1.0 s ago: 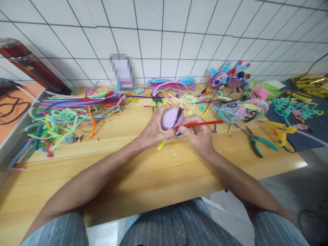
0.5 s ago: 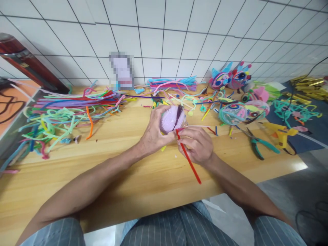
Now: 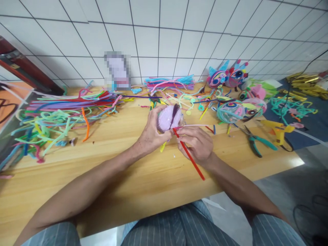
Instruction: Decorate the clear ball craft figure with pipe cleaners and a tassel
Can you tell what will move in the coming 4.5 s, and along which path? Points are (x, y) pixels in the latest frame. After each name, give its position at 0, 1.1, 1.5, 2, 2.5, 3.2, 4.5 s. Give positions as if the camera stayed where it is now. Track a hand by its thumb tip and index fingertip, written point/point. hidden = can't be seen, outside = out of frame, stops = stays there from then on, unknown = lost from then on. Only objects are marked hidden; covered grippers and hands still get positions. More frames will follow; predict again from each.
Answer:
lilac pipe-cleaner ball figure: (170, 120) (170, 119) (170, 120) (169, 121) (167, 120) (165, 121) (162, 115)
red pipe cleaner: (190, 155) (191, 157) (192, 158) (194, 153) (198, 123) (191, 108) (196, 119)
left hand: (173, 132)/(166, 108) (175, 132)/(167, 107) (174, 132)/(166, 108) (171, 131)/(165, 108) (169, 128)/(165, 111) (169, 126)/(165, 111) (171, 124)/(158, 106)
right hand: (178, 139)/(177, 141) (177, 142)/(175, 144) (178, 141)/(176, 144) (178, 138)/(177, 140) (175, 126)/(172, 126) (170, 119)/(168, 120) (174, 122)/(170, 122)

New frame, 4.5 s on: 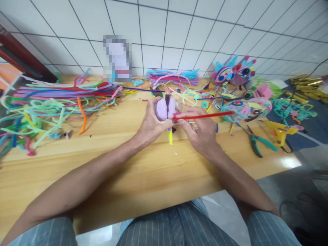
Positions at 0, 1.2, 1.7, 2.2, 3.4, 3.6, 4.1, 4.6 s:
lilac pipe-cleaner ball figure: (167, 110) (160, 105) (160, 102) (159, 101) (161, 103) (166, 105) stops
red pipe cleaner: (204, 116) (187, 107) (191, 102) (196, 96) (210, 111) (212, 108) (201, 101) (202, 115)
green-handled cutting pliers: (257, 141) (261, 142) (239, 136) (207, 129) (181, 115) (182, 117) (185, 115) hidden
left hand: (176, 120)/(162, 100) (171, 112)/(155, 93) unknown
right hand: (180, 118)/(176, 118) (250, 144)/(256, 145) unknown

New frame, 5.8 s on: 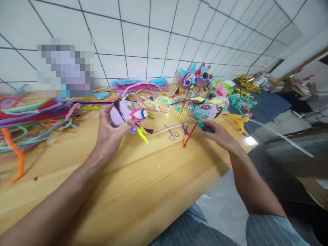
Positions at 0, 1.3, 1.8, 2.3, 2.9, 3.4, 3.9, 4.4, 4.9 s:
lilac pipe-cleaner ball figure: (126, 115) (135, 120) (140, 123) (138, 123) (137, 126) (137, 127) (139, 128) stops
green-handled cutting pliers: (204, 126) (215, 136) stops
left hand: (139, 119)/(117, 104) (145, 127)/(131, 109) (149, 133)/(135, 111) (148, 130)/(132, 111) (143, 126)/(133, 112) (140, 126)/(135, 116) (144, 129)/(134, 118) (144, 130)/(135, 119) (144, 131)/(137, 120)
right hand: (200, 132)/(199, 126) (150, 123)/(149, 123) (151, 127)/(152, 127) (150, 124)/(152, 125) (149, 131)/(140, 127) (149, 133)/(138, 126) (153, 131)/(142, 127) (152, 132)/(143, 127) (152, 133)/(144, 128)

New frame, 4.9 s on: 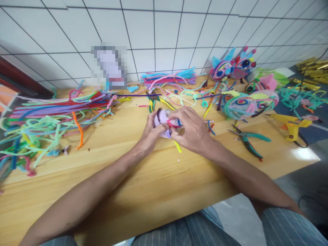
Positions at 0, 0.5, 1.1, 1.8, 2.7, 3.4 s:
left hand: (168, 124)/(161, 112) (167, 125)/(161, 112) (169, 125)/(162, 110) (170, 123)/(163, 108) (161, 126)/(157, 112) (165, 137)/(155, 111)
right hand: (175, 127)/(168, 121) (174, 127)/(167, 122) (175, 126)/(166, 120) (171, 124)/(164, 118) (164, 134)/(159, 123) (161, 134)/(160, 123)

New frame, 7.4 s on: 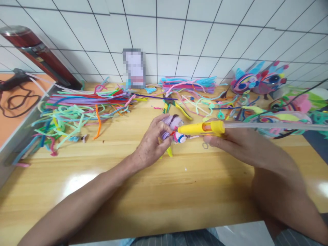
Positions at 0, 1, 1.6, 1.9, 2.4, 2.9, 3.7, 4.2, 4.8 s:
yellow hot glue gun: (203, 129) (199, 131) (199, 131) (201, 130) (201, 130) (201, 130) (201, 131) (205, 130) (314, 121)
right hand: (204, 134)/(211, 141) (203, 137)/(205, 142) (202, 136)/(206, 142) (203, 135)/(205, 140) (203, 136)/(206, 141) (203, 136)/(206, 142) (203, 136)/(206, 143) (207, 134)/(209, 141) (281, 135)/(271, 132)

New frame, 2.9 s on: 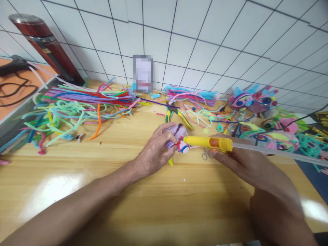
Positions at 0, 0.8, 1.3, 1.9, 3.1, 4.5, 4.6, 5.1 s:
green-handled cutting pliers: hidden hidden hidden (294, 192) (294, 192) (294, 192) (286, 189) (265, 181)
yellow hot glue gun: (210, 143) (209, 143) (212, 142) (313, 146) (314, 175) stops
left hand: (171, 145)/(176, 145) (171, 145)/(177, 145) (171, 144)/(175, 145) (174, 143)/(174, 143) (174, 143)/(174, 142) stops
right hand: (209, 148)/(210, 154) (209, 148)/(209, 154) (212, 147)/(212, 153) (284, 155)/(273, 151) (298, 184)/(294, 180) (237, 163)/(235, 161) (241, 162)/(242, 159) (255, 180)/(258, 172)

